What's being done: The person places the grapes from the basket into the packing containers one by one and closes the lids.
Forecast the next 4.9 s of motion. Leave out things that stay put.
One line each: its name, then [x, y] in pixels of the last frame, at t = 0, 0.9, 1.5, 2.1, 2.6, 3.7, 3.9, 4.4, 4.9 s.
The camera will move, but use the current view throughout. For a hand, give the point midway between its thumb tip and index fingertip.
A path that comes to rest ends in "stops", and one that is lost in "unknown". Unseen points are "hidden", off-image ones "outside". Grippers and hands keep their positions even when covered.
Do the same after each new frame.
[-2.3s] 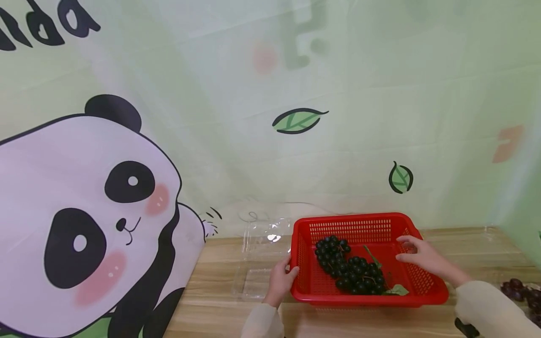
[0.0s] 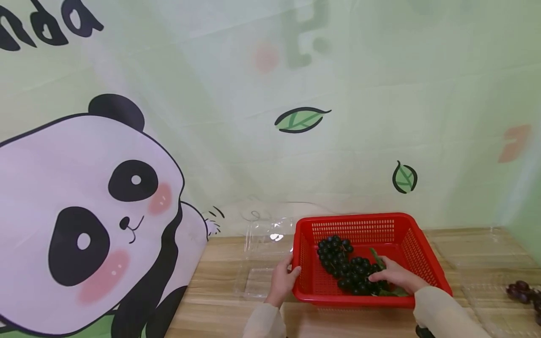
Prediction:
right hand: [361, 259] [357, 258] [351, 263] [351, 261] [350, 264] stops

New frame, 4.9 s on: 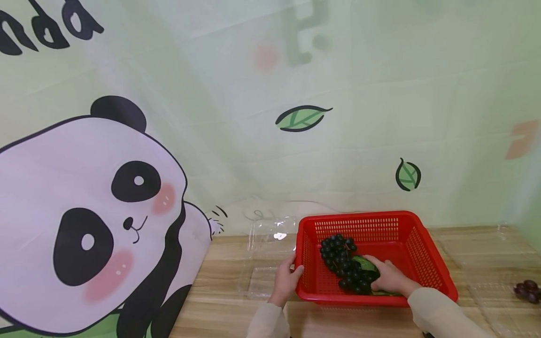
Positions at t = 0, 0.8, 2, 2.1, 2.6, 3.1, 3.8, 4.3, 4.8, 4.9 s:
dark grape bunch with green leaves: [361, 276] [361, 276] [364, 271] [364, 270] [368, 262] [373, 255] [384, 246] [397, 241] [414, 238] [418, 238]
right hand: [357, 264] [351, 259] [352, 253] [352, 252] [357, 246] [361, 238] [373, 229] [386, 223] [403, 219] [407, 220]

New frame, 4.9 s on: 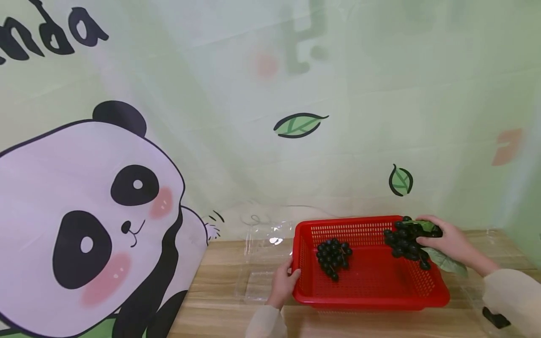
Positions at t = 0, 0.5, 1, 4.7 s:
dark grape bunch with green leaves: [411, 240] [427, 241] [446, 245] [489, 293]
right hand: [400, 223] [416, 223] [433, 226] [484, 260]

